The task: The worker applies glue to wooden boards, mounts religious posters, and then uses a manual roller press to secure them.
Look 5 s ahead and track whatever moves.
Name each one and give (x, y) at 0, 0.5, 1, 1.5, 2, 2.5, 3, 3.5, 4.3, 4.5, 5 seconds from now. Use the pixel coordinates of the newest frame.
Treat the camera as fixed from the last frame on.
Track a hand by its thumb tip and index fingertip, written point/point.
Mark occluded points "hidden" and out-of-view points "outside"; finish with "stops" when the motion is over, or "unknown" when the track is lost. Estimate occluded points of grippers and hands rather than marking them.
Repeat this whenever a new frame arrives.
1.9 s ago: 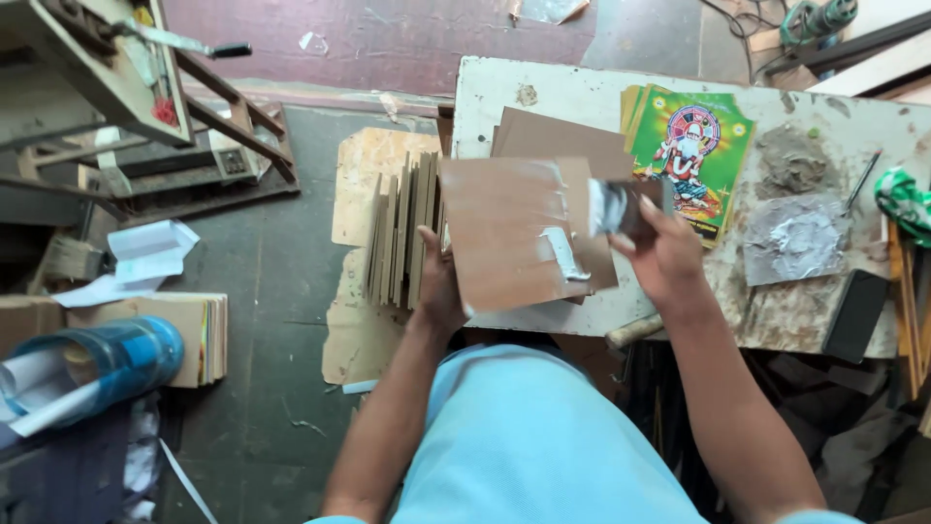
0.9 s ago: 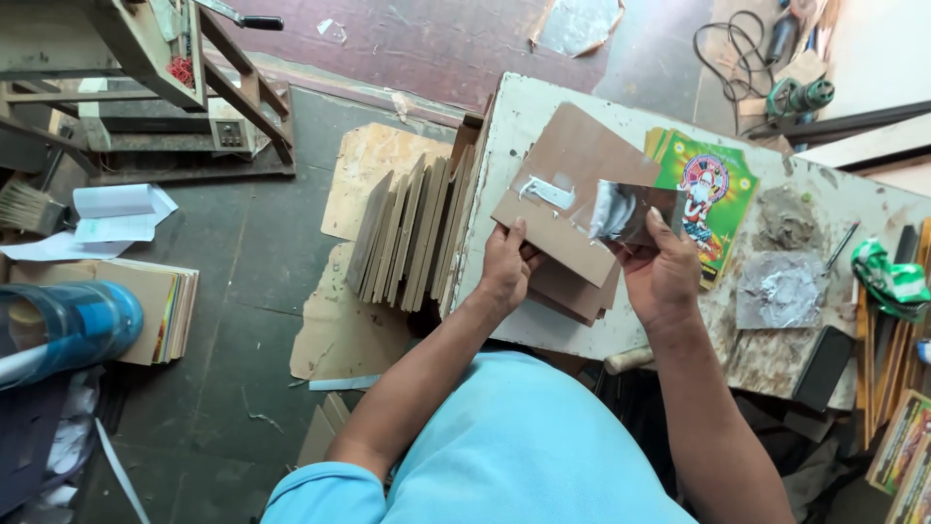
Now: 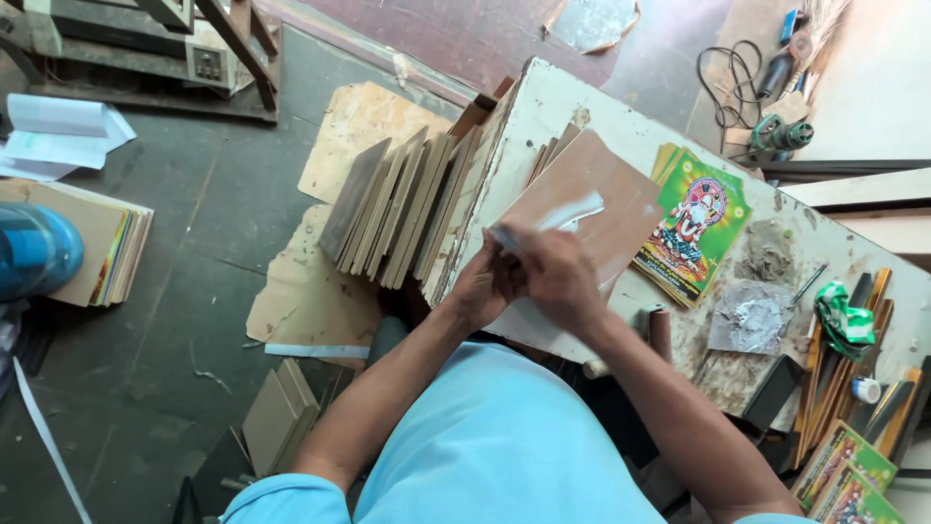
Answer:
flat metal glue scraper: (512, 240) (534, 219) (531, 224) (531, 263) (540, 290) (560, 306) (620, 250) (611, 298) (653, 316) (666, 220) (580, 149)
left hand: (486, 231)/(522, 249) (500, 233)/(544, 237) (494, 230)/(539, 241) (494, 232)/(538, 243) (496, 235)/(538, 240) (506, 238)/(536, 228) (511, 246)/(528, 230) (512, 242)/(526, 224) (513, 240)/(528, 223) (476, 227)/(515, 234) (473, 224)/(518, 227)
right hand: (522, 248)/(509, 219) (558, 217)/(552, 189) (557, 232)/(543, 206) (555, 271)/(541, 247) (563, 296)/(547, 271) (587, 314)/(568, 286) (623, 266)/(613, 243) (621, 306)/(614, 283) (642, 334)/(643, 310) (676, 228)/(676, 205) (587, 158)/(589, 143)

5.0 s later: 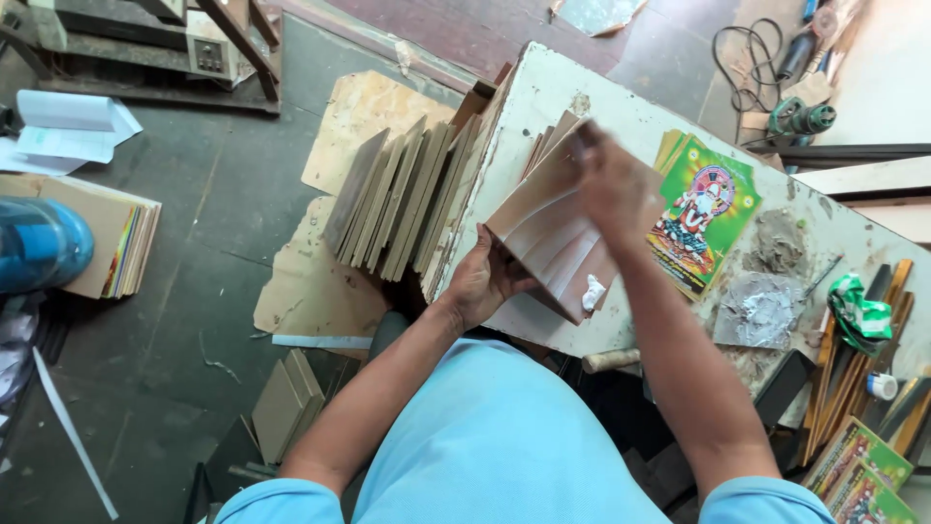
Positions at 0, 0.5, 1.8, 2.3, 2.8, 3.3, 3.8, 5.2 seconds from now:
brown wooden board: (570, 221) (570, 211) (572, 217) (576, 214) (579, 210) (578, 207) (584, 211) (593, 209)
flat metal glue scraper: (585, 143) (640, 174) (610, 211) (591, 245) (539, 287) (547, 306) (619, 313) (574, 325)
left hand: (478, 223)/(523, 224) (476, 222)/(523, 223) (475, 226)/(527, 235) (475, 221)/(525, 233) (486, 227)/(533, 232) (494, 230)/(529, 232) (493, 226)/(527, 230) (502, 231)/(531, 231)
right hand: (592, 151)/(594, 136) (647, 174)/(646, 168) (608, 222)/(604, 198) (594, 270)/(583, 260) (573, 306)/(550, 287) (582, 313)/(556, 286) (628, 321)/(619, 292) (602, 340)/(583, 318)

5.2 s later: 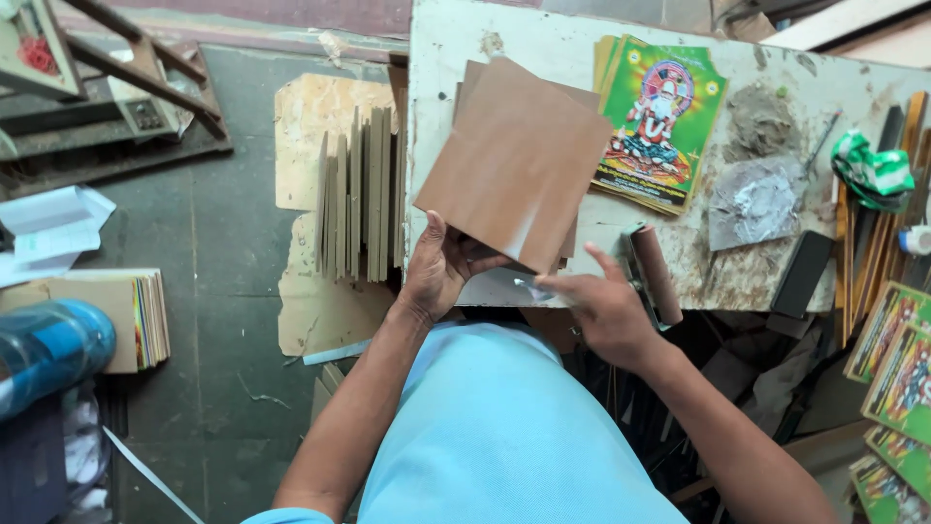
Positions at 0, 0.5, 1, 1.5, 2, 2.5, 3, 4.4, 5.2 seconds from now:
brown wooden board: (514, 164) (558, 156) (558, 160) (558, 171) (558, 171) (558, 171) (558, 171) hidden hidden
flat metal glue scraper: (541, 288) (794, 221) (733, 228) stops
green religious poster: (659, 122) (659, 122) (659, 122) (656, 120) (701, 127) (636, 97) (565, 138) (556, 136) (557, 137)
left hand: (431, 213)/(474, 200) (469, 229)/(479, 222) (471, 246)/(473, 251) (455, 249)/(455, 271) (463, 201)/(460, 204) (519, 186)/(509, 162) (484, 205)/(473, 197) (480, 198)/(471, 198) (483, 196)/(473, 195)
right hand: (571, 299)/(542, 282) (817, 229)/(817, 219) (697, 198)/(709, 199) (682, 182)/(697, 192) (738, 190)/(744, 192) (690, 198)/(686, 199) (610, 220)/(610, 217) (598, 216)/(608, 218) (596, 217)/(607, 218)

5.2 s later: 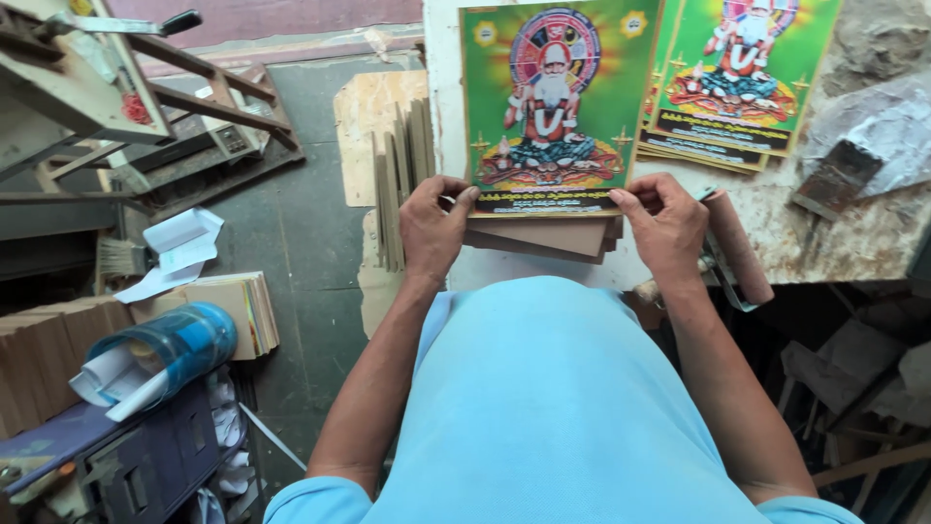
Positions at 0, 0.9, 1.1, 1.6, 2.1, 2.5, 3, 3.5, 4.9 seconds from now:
green religious poster: (554, 109) (548, 118) (548, 117) (545, 124) (542, 138) (537, 137) (532, 138) (529, 143) (532, 122)
hand roller with wooden handle: (730, 252) (730, 252) (730, 252) (730, 252) (730, 252) (730, 252) (730, 252) (730, 252) (664, 208)
left hand: (475, 189)/(465, 189) (480, 202)/(462, 202) (481, 203)/(463, 203) (486, 214)/(465, 217) (476, 211)/(459, 217) (473, 117)/(454, 121) (462, 59)/(451, 70) (458, 62)/(448, 76) (469, 219)/(443, 174)
right hand: (615, 192)/(631, 190) (615, 194)/(627, 199) (616, 194)/(628, 199) (620, 195)/(631, 200) (608, 203)/(621, 208) (602, 108)/(624, 110) (599, 60)/(622, 59) (584, 110)/(632, 91) (685, 198)/(704, 173)

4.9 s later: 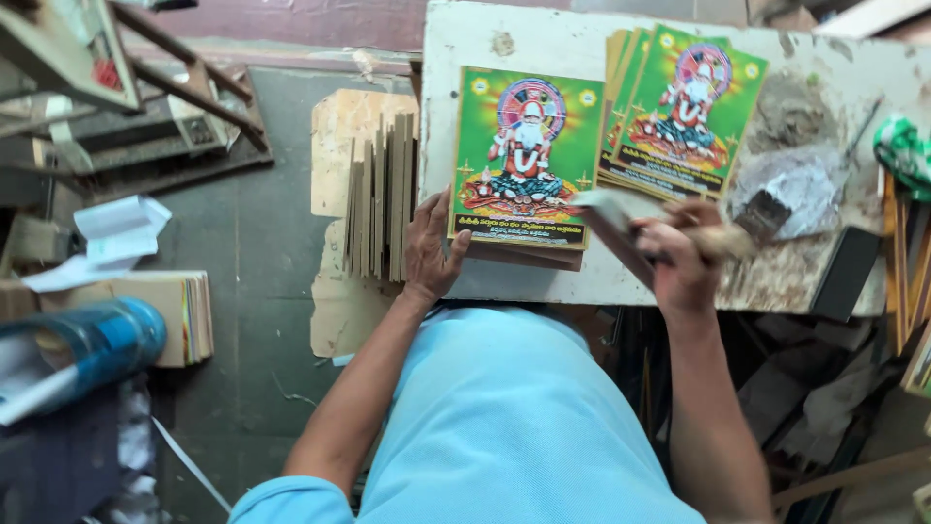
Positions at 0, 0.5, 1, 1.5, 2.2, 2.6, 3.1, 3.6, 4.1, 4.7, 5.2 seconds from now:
hand roller with wooden handle: (637, 240) (584, 185) (575, 159) (545, 217) (546, 93) (519, 223) (524, 46) (493, 212) (482, 194) (482, 22) outside
left hand: (469, 231)/(448, 188) (482, 230)/(460, 183) (477, 236)/(457, 187) (467, 232)/(449, 184) (477, 231)/(459, 185) (470, 247)/(453, 189) (487, 230)/(458, 171) (492, 231)/(428, 170) (538, 284)/(549, 240) (533, 242)/(545, 215) (544, 251)/(546, 222)
right hand: (663, 229)/(679, 209) (598, 140)/(603, 143) (596, 115)/(597, 124) (556, 180)/(560, 184) (566, 59)/(568, 68) (544, 184)/(544, 185) outside/(562, 4) (516, 185)/(518, 189) (499, 131)/(506, 130) outside outside

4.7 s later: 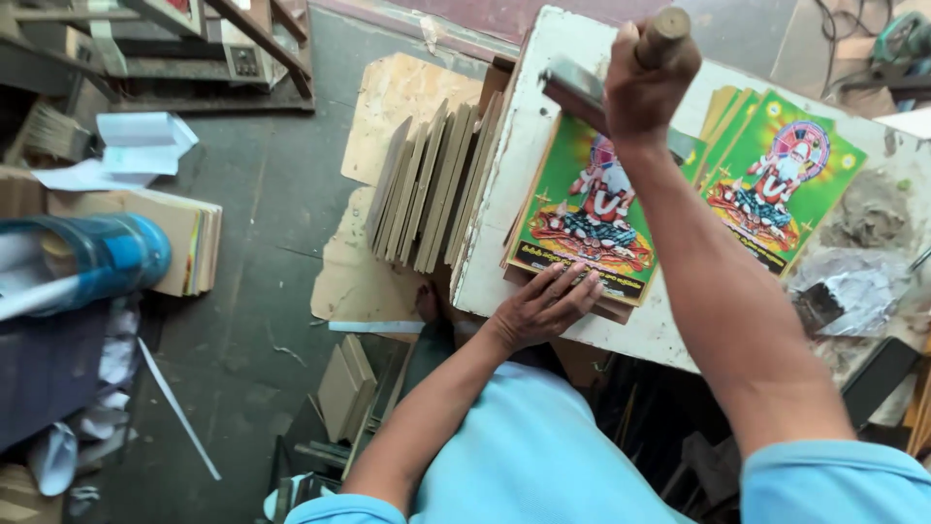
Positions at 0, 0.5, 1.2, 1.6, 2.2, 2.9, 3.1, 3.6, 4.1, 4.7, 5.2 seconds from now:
green religious poster: (604, 201) (604, 201) (604, 201) (604, 201) (618, 198) (604, 305) (605, 352) outside outside outside outside
hand roller with wooden handle: (611, 102) (765, 88) (816, 254) (766, 374) (750, 386) (842, 433) (842, 433) hidden hidden hidden hidden
roller press crank handle: hidden hidden hidden hidden hidden hidden hidden hidden (388, 500) (441, 446) (517, 409)
left hand: (577, 304)/(598, 283) (585, 315)/(596, 290) (586, 312)/(593, 281) (571, 291)/(570, 264) (547, 235)/(525, 236) (545, 387)/(546, 378) (562, 450)/(551, 433) outside outside outside outside
right hand: (626, 26)/(623, 45) (777, 48)/(791, 56) (750, 180)/(728, 193) (739, 298)/(726, 304) (624, 358)/(660, 322) (710, 342)/(664, 329) (684, 385)/(652, 361) outside outside (444, 431)/(440, 422) (475, 416)/(478, 410)

